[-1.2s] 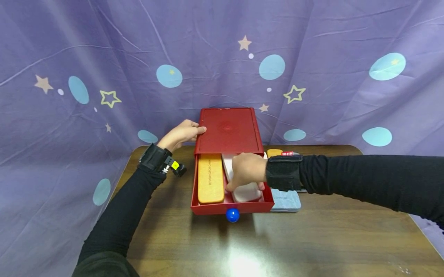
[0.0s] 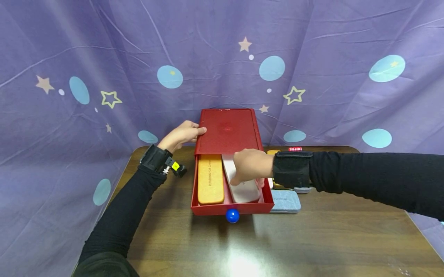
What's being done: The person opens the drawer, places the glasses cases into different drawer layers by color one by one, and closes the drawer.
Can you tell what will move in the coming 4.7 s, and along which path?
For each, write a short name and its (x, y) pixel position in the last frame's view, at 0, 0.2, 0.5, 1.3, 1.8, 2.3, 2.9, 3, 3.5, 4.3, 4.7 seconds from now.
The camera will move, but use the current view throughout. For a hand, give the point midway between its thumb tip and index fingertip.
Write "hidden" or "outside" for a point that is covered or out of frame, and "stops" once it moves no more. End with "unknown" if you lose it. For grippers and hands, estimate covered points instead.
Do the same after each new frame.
red drawer with blue knob: (232, 185) (232, 185) (232, 185) (232, 185) (232, 185) (232, 185) (231, 184) (231, 184) (231, 182) (231, 173) (230, 166)
right hand: (242, 182) (246, 180) (248, 177) (242, 208) (239, 231) (239, 241) (242, 231) (242, 230) (242, 226) (237, 209) (234, 194)

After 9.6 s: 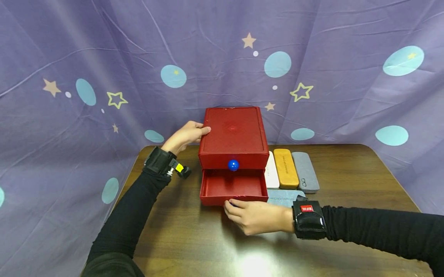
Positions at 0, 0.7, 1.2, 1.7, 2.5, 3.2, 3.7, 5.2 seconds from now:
red drawer with blue knob: (234, 186) (234, 195) stops
right hand: (240, 221) (243, 244) (242, 247) (235, 234) (293, 154) (313, 159) (312, 169) (315, 175)

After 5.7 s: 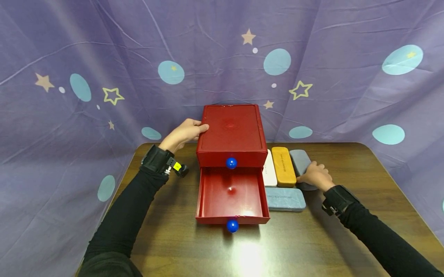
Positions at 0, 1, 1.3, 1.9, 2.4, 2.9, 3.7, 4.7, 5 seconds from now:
gray glasses case with glasses logo: (303, 169) (306, 170) (309, 171) (310, 170) (315, 160) (311, 143) (274, 155) (244, 190) (242, 188)
right hand: (313, 175) (317, 175) (318, 176) (319, 175) (325, 162) (319, 147) (283, 163) (254, 193) (249, 192)

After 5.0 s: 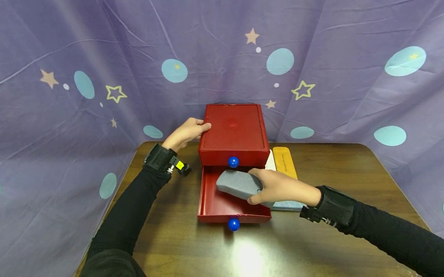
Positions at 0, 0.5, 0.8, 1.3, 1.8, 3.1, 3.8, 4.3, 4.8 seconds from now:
gray glasses case with glasses logo: (244, 187) (238, 183) (235, 183) (232, 185) (229, 186) (221, 186) (219, 186) (214, 187) (214, 188)
right hand: (251, 191) (246, 189) (243, 189) (237, 194) (232, 196) (216, 189) (215, 188) (216, 190) (221, 191)

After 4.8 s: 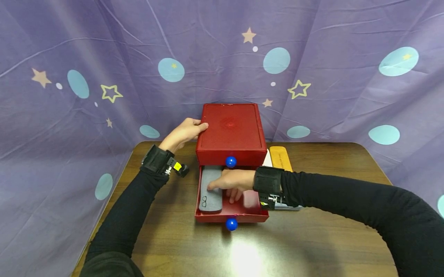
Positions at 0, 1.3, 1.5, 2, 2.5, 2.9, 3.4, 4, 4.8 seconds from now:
right hand: (219, 191) (263, 184) (272, 181) (284, 182) (285, 192) (285, 196) (283, 199) stops

